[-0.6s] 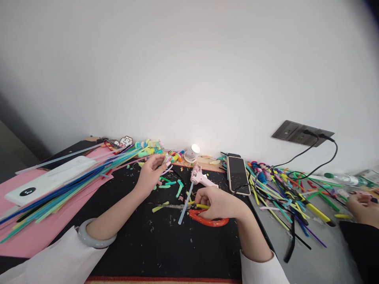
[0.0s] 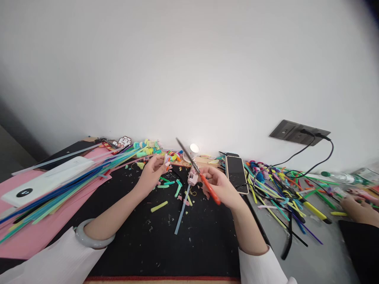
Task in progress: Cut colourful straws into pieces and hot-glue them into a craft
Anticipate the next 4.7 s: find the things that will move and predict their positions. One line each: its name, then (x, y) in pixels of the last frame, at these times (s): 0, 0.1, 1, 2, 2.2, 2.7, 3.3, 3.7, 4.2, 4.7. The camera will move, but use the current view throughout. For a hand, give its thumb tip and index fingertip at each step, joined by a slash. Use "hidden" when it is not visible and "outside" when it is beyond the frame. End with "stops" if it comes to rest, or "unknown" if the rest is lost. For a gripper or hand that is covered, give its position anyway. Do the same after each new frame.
scissors with red and yellow handles: (200, 174) (198, 171) (193, 178) (195, 181) (196, 178) (196, 179) (196, 181) (196, 182) (197, 175) (192, 179)
glued bundle of colourful straw pieces: (166, 161) (169, 162) (170, 164) (170, 167) (172, 165) (173, 168) (173, 171) (174, 171) (172, 167) (170, 168)
left hand: (171, 162)/(168, 160) (174, 165)/(170, 163) (173, 164)/(171, 163) (175, 167)/(172, 167) (175, 167)/(173, 165) (175, 168)/(174, 167) (177, 171)/(174, 171) (177, 172)/(175, 171) (175, 170)/(172, 167) (175, 170)/(171, 167)
right hand: (198, 184)/(199, 176) (198, 178)/(199, 170) (196, 184)/(199, 184) (197, 187)/(203, 191) (196, 181)/(203, 188) (193, 186)/(199, 185) (194, 189)/(201, 190) (197, 187)/(204, 192) (193, 183)/(199, 180) (191, 188)/(195, 183)

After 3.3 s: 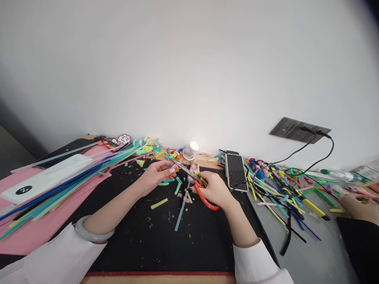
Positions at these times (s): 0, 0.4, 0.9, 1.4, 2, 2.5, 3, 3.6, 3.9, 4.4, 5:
right hand: (193, 187)/(201, 188) (197, 185)/(204, 190) (193, 180)/(198, 178) (190, 185)/(195, 180) (194, 184)/(199, 185) (194, 181)/(201, 185) (193, 181)/(196, 179) (191, 185)/(196, 184) (191, 185)/(196, 183) (192, 185)/(196, 184) (192, 184)/(198, 186)

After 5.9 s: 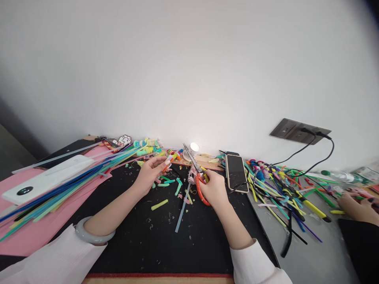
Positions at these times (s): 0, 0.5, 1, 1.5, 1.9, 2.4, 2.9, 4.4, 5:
scissors with red and yellow handles: (198, 171) (195, 171) (192, 174) (189, 178) (189, 178) (194, 169) (190, 177) (193, 171) (191, 175)
left hand: (171, 161)/(168, 160) (168, 162)/(165, 158) (172, 162)/(165, 163) (173, 164)/(164, 166) (174, 164)/(164, 167) (173, 166)/(162, 167) (173, 167)/(164, 168) (170, 166)/(162, 169) (171, 166)/(174, 165)
right hand: (197, 176)/(205, 183) (197, 177)/(202, 182) (191, 181)/(196, 180) (189, 185)/(194, 185) (190, 185)/(195, 188) (191, 180)/(197, 177) (189, 184)/(192, 176) (191, 178)/(196, 179) (191, 182)/(194, 180)

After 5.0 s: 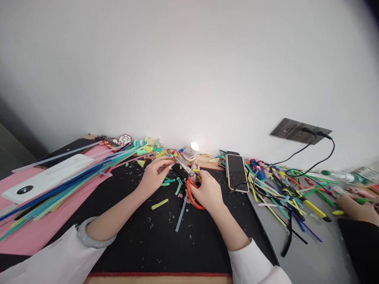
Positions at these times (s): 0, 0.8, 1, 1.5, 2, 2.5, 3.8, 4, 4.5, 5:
left hand: (172, 166)/(175, 165) (172, 166)/(175, 166) (171, 166)/(175, 167) (173, 168)/(168, 163) (173, 167)/(168, 164) stops
right hand: (191, 181)/(195, 180) (190, 183)/(194, 180) (191, 183)/(195, 183) (192, 182)/(196, 186) (191, 180)/(195, 177) (189, 183)/(193, 182) (188, 184)/(192, 179) (188, 185)/(193, 182) (189, 186)/(194, 187) (190, 186)/(195, 189)

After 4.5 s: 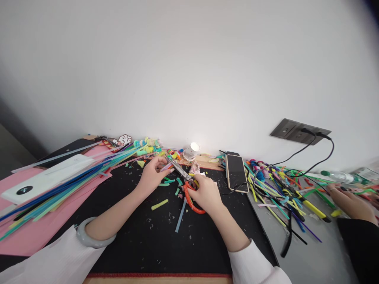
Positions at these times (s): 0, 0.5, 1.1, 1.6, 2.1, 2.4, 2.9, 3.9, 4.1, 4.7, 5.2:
scissors with red and yellow handles: (188, 177) (188, 178) (194, 172) (190, 176) stops
right hand: (189, 186)/(194, 187) (189, 187)/(195, 189) (192, 179)/(198, 183) (188, 183)/(192, 181) (189, 184)/(194, 184) (190, 185)/(195, 186) (189, 186)/(198, 189) (186, 185)/(192, 185) stops

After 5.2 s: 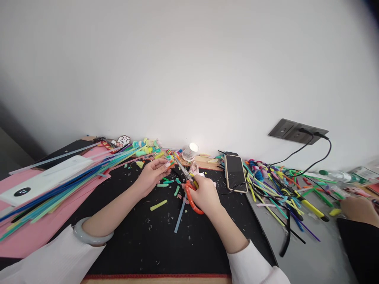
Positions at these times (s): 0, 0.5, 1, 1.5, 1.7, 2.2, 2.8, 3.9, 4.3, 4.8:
scissors with red and yellow handles: (188, 177) (186, 175) (171, 176) (167, 185) stops
glued bundle of colourful straw pieces: (165, 162) (155, 158) (162, 158) (167, 160) (170, 163) (179, 172) (187, 173) (169, 159) (155, 150) (153, 149)
left hand: (170, 164)/(168, 165) (163, 158)/(158, 155) (164, 161)/(159, 151) (167, 164)/(165, 156) (169, 166)/(171, 162) (176, 174)/(180, 171) (181, 177)/(181, 170) (168, 161)/(166, 161) (155, 152)/(152, 152) (153, 151)/(150, 150)
right hand: (185, 184)/(194, 189) (190, 184)/(193, 180) (182, 196)/(179, 188) (173, 192)/(172, 185) (180, 180)/(185, 187) (199, 169)/(200, 179) (189, 176)/(188, 175) (183, 185)/(186, 188) (181, 188)/(184, 190) (178, 193)/(178, 191)

